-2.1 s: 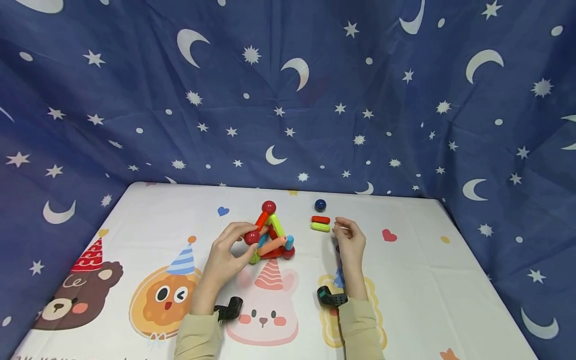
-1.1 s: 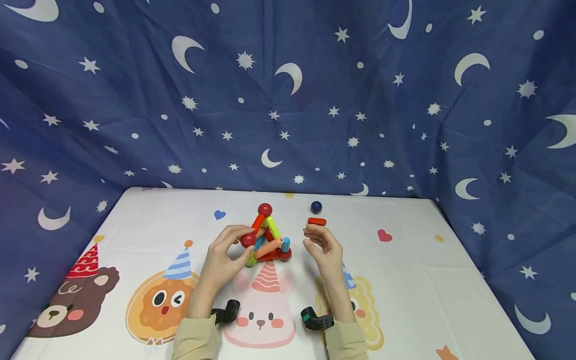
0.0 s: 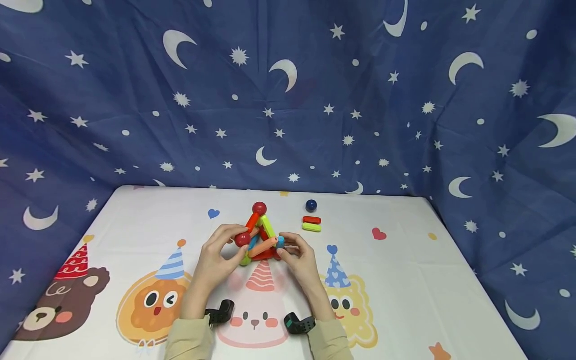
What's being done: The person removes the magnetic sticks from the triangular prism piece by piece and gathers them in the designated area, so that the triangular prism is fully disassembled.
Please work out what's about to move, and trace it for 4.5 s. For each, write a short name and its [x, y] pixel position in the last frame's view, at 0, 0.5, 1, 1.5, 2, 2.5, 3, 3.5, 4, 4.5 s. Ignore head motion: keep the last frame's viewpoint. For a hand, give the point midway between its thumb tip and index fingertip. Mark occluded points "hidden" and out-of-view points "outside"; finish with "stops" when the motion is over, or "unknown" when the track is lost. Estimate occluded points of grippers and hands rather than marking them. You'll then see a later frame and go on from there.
short blue magnetic stick: [280, 242] [284, 241] [286, 240] [287, 240] [293, 235] [310, 227] [320, 229] [316, 233] stops
right hand: [277, 242] [278, 243] [281, 242] [283, 241] [289, 236] [305, 229] [318, 231] [317, 235] [320, 234] [323, 233]

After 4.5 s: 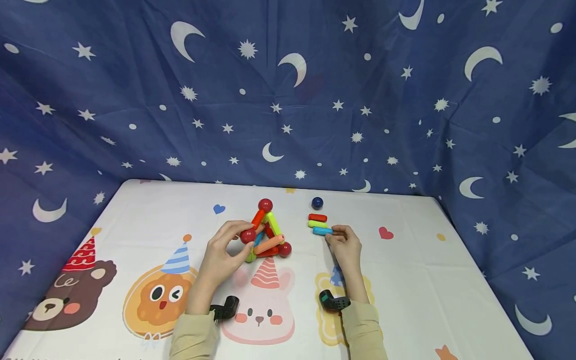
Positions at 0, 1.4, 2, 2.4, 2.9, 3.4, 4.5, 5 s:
long peach magnetic stick: [269, 244] [269, 244] [269, 244] [269, 244] [266, 247] [265, 253] [272, 253] [309, 241]
right hand: [329, 231] [333, 223] [311, 219] [275, 234] [257, 249] [259, 253] [264, 252] [302, 242]

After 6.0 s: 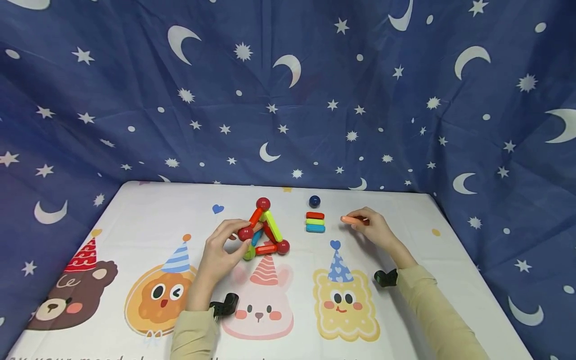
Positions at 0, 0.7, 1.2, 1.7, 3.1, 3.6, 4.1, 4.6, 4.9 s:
red magnetic ball: [263, 204] [263, 204] [263, 204] [263, 204] [263, 204] [263, 205] [266, 205] [278, 212] [278, 212]
long lime-yellow magnetic stick: [274, 226] [274, 226] [274, 226] [274, 226] [274, 226] [274, 226] [272, 230] [275, 239] [275, 239]
right hand: [348, 220] [341, 217] [342, 218] [341, 214] [282, 197] [260, 208] [263, 211] [272, 218] [272, 218]

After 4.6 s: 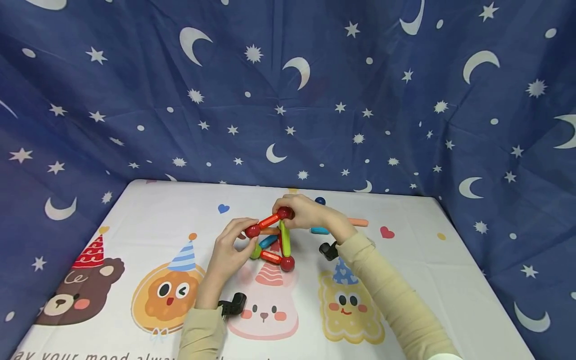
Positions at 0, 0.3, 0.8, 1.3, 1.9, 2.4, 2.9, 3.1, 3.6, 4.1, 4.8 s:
magnetic stick-and-ball structure: [269, 241] [269, 242] [269, 242] [268, 241] [269, 241] [266, 239] [263, 237] [263, 236] [261, 234] stops
red magnetic ball: [285, 213] [286, 213] [286, 213] [286, 212] [301, 205] [329, 209] [353, 206] [353, 202] [338, 196] [332, 203] [332, 205]
long lime-yellow magnetic stick: [285, 239] [286, 240] [286, 239] [282, 240] [281, 239] [280, 235] [278, 232] stops
left hand: [257, 231] [257, 231] [258, 232] [259, 232] [257, 230] [252, 226] [246, 223] [242, 223] [231, 224] [224, 230] [223, 234]
right hand: [279, 219] [278, 219] [279, 218] [275, 218] [283, 209] [318, 209] [341, 205] [342, 198] [332, 197] [328, 202] [329, 204]

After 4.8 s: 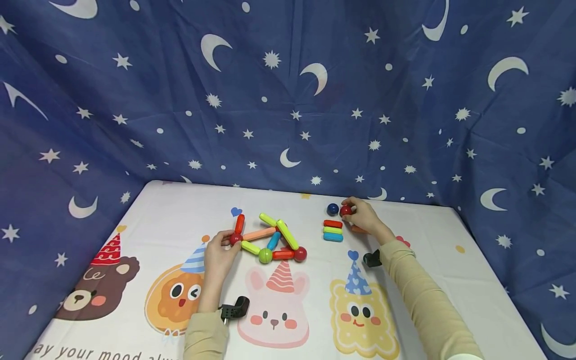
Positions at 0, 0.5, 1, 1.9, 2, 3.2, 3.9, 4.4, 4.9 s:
long lime-yellow magnetic stick: [288, 235] [288, 235] [288, 235] [288, 235] [288, 235] [288, 234] [293, 232] [297, 232] [307, 224]
right hand: [342, 210] [344, 210] [349, 202] [328, 206] [322, 211] [290, 238] [293, 239] [297, 237] [306, 228]

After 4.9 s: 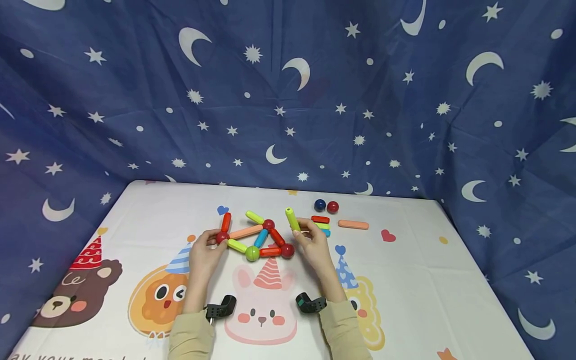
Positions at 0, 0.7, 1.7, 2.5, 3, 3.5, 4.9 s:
long lime-yellow magnetic stick: [293, 221] [345, 211] [358, 228] stops
right hand: [293, 225] [346, 216] [366, 226] stops

